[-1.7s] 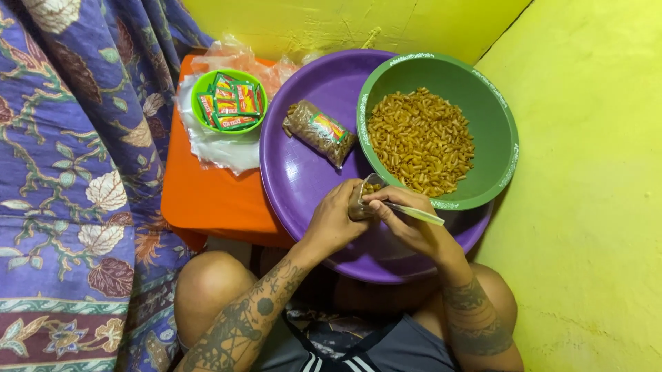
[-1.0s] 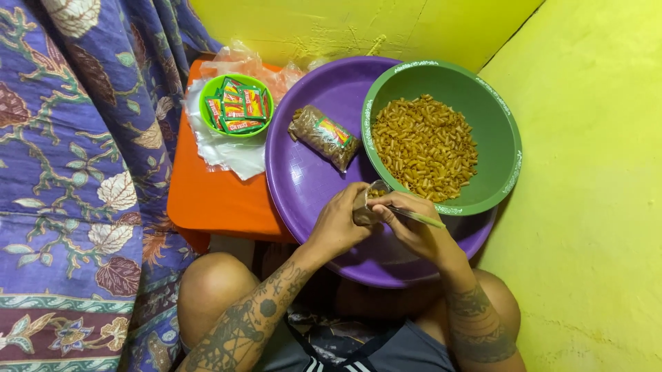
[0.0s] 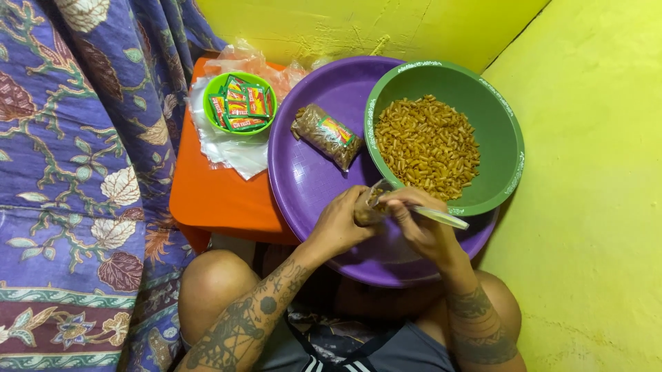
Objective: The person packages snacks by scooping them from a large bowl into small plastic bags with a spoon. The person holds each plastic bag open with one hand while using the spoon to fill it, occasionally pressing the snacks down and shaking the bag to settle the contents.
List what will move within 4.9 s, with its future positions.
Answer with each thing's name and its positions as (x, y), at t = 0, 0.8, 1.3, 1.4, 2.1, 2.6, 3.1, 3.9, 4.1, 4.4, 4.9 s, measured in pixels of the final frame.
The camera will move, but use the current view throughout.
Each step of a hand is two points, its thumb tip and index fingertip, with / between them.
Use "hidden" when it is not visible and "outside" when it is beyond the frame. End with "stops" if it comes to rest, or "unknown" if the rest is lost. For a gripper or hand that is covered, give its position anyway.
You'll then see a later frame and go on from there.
metal spoon: (418, 209) (406, 207) (413, 212) (437, 203) (492, 151) (467, 147) (491, 151) (414, 213) (422, 223) (419, 217) (409, 200)
small open clear plastic snack bag: (370, 205) (370, 205) (369, 205) (371, 203) (310, 141) (342, 165) (352, 181) (370, 205) (370, 207) (372, 206) (366, 194)
left hand: (374, 232)/(371, 196) (372, 234)/(369, 194) (372, 230)/(371, 192) (368, 226)/(369, 190) (330, 159)/(306, 138) (355, 184)/(337, 158) (368, 204)/(352, 176) (376, 232)/(375, 197) (379, 231)/(376, 198) (381, 231)/(375, 198) (384, 220)/(374, 180)
right hand: (390, 199)/(379, 198) (380, 204)/(374, 201) (387, 203)/(376, 199) (409, 195)/(405, 188) (501, 141)/(490, 148) (451, 149)/(454, 169) (479, 148)/(466, 150) (390, 202)/(377, 198) (389, 210)/(382, 204) (389, 209)/(381, 205) (374, 213)/(384, 164)

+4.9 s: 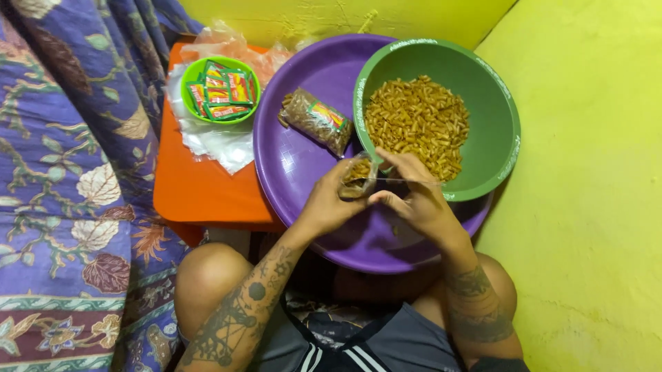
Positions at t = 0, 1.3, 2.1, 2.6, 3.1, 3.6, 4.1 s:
metal spoon: (401, 181) (397, 186) (440, 159) (442, 161) (467, 146) (455, 158) (465, 157)
small open clear plastic snack bag: (358, 177) (356, 176) (358, 182) (353, 184) (356, 184) (352, 181) (294, 133)
left hand: (376, 202)/(366, 162) (371, 201)/(363, 169) (354, 164)/(371, 168) (345, 158)/(366, 167) (349, 163)/(368, 172) (340, 156)/(362, 165) (265, 111)/(299, 109)
right hand: (366, 196)/(375, 145) (391, 209)/(390, 160) (436, 154)/(432, 154) (440, 158)/(438, 159) (475, 143)/(468, 142) (456, 159)/(453, 163) (470, 154)/(461, 154)

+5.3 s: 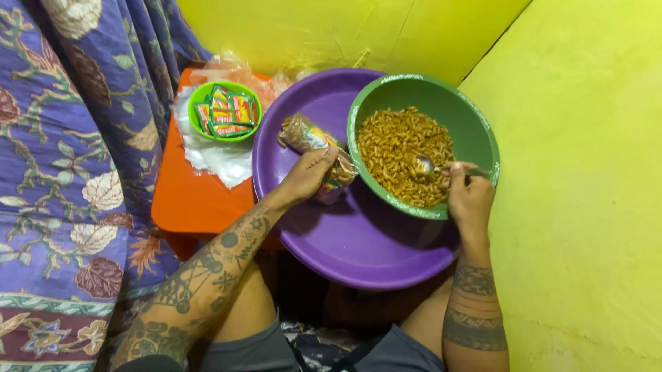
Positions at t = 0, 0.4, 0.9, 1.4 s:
metal spoon: (453, 169) (460, 165) (462, 158) (456, 142)
left hand: (337, 149)/(346, 171) (353, 184)/(346, 167) (354, 205)/(340, 159) (349, 205)/(343, 168)
right hand: (457, 168)/(445, 169) (470, 162)/(457, 162) (471, 151)/(459, 153) (465, 137)/(456, 137)

